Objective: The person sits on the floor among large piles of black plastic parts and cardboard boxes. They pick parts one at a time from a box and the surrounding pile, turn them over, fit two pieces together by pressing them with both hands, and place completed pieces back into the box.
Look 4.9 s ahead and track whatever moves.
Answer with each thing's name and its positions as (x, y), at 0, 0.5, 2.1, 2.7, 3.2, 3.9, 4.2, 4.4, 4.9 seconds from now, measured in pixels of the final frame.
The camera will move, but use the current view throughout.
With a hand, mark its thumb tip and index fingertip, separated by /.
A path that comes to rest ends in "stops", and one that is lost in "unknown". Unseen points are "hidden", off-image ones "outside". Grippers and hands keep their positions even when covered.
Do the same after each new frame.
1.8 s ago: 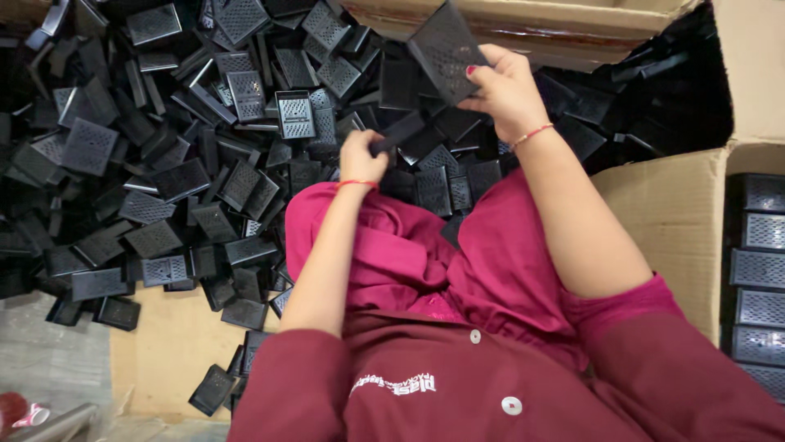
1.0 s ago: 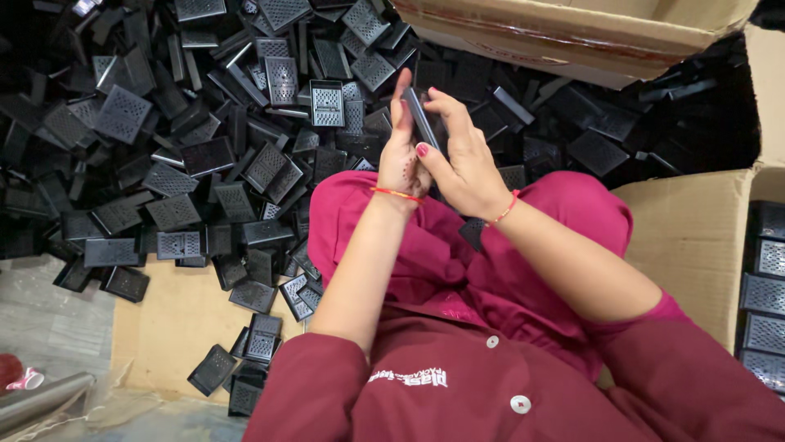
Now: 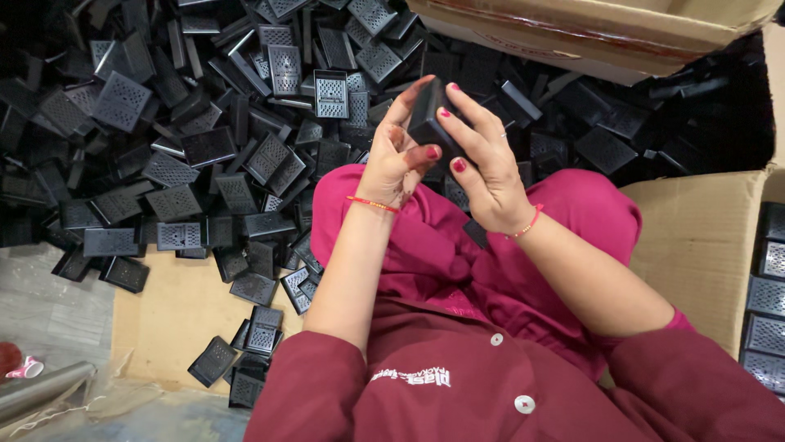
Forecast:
black perforated plastic tray: (331, 95) (331, 95) (331, 95) (331, 95) (447, 116) (469, 94) (456, 95) (458, 103) (456, 107)
black plastic case half: hidden hidden hidden hidden hidden (414, 110) (434, 93) (432, 106) (441, 107)
left hand: (439, 155)/(428, 79) (439, 156)/(421, 81) (401, 125)/(391, 114) (391, 115)/(392, 109) (434, 108)/(434, 101) (414, 107)/(410, 98) (411, 100)/(444, 77) (426, 106)/(433, 68) (468, 133)/(423, 67)
right hand: (453, 162)/(441, 114) (460, 163)/(441, 115) (588, 40)/(602, 24) (584, 34)/(607, 1) (452, 134)/(466, 42) (480, 97)/(482, 56) (461, 116)/(477, 61) (469, 120)/(481, 63) (476, 128)/(469, 81)

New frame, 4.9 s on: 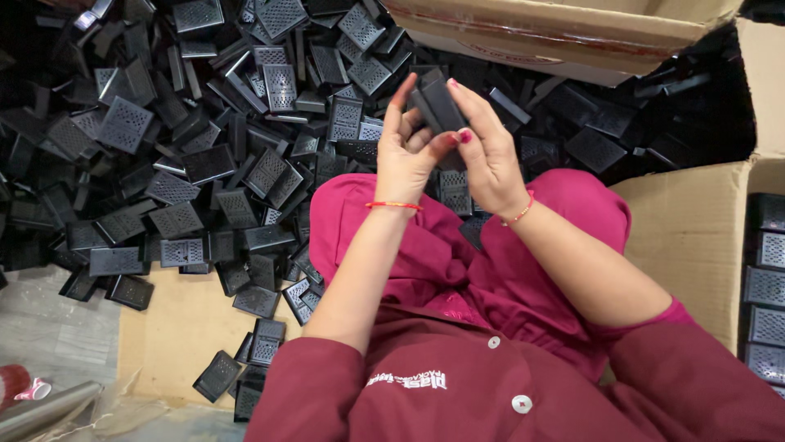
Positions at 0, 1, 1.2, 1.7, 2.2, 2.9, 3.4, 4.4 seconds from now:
black perforated plastic tray: (445, 113) (452, 118) (450, 116) (437, 165) (427, 123) hidden hidden hidden
black plastic case half: (428, 113) (436, 106) (433, 103) (429, 174) (427, 140) hidden hidden hidden
black perforated plastic tray: (372, 129) (372, 129) (372, 129) (372, 129) (372, 129) (372, 129) (389, 132) (448, 100)
left hand: (456, 137)/(410, 77) (448, 133)/(414, 75) (445, 131)/(412, 78) (380, 109)/(396, 143) (373, 117)/(388, 116) (355, 134)/(356, 138) (387, 142)/(384, 127) (431, 110)/(437, 108)
right hand: (462, 131)/(453, 87) (473, 131)/(458, 85) (457, 141)/(453, 86) (434, 186)/(415, 147) (452, 140)/(449, 103) (607, 41)/outside (566, 39)/(595, 18) (436, 157)/(446, 72)

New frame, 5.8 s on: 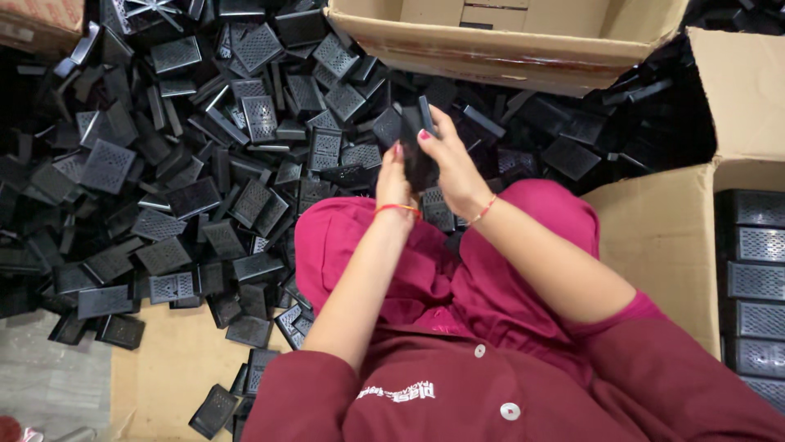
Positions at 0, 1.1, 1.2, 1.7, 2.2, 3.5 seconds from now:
black perforated plastic tray: (426, 130) (411, 136) (405, 141) (406, 141) (421, 135) (415, 146)
black plastic case half: (408, 147) (395, 136) (390, 139) (392, 142) (407, 132) (401, 145)
left hand: (393, 145)/(403, 136) (415, 177)/(391, 103) (411, 181)/(387, 107) (415, 180)/(388, 110) (429, 173)/(402, 100) (423, 187)/(393, 116)
right hand: (424, 135)/(420, 107) (420, 176)/(411, 126) (417, 179)/(406, 131) (421, 174)/(401, 136) (442, 164)/(421, 126) (434, 177)/(412, 134)

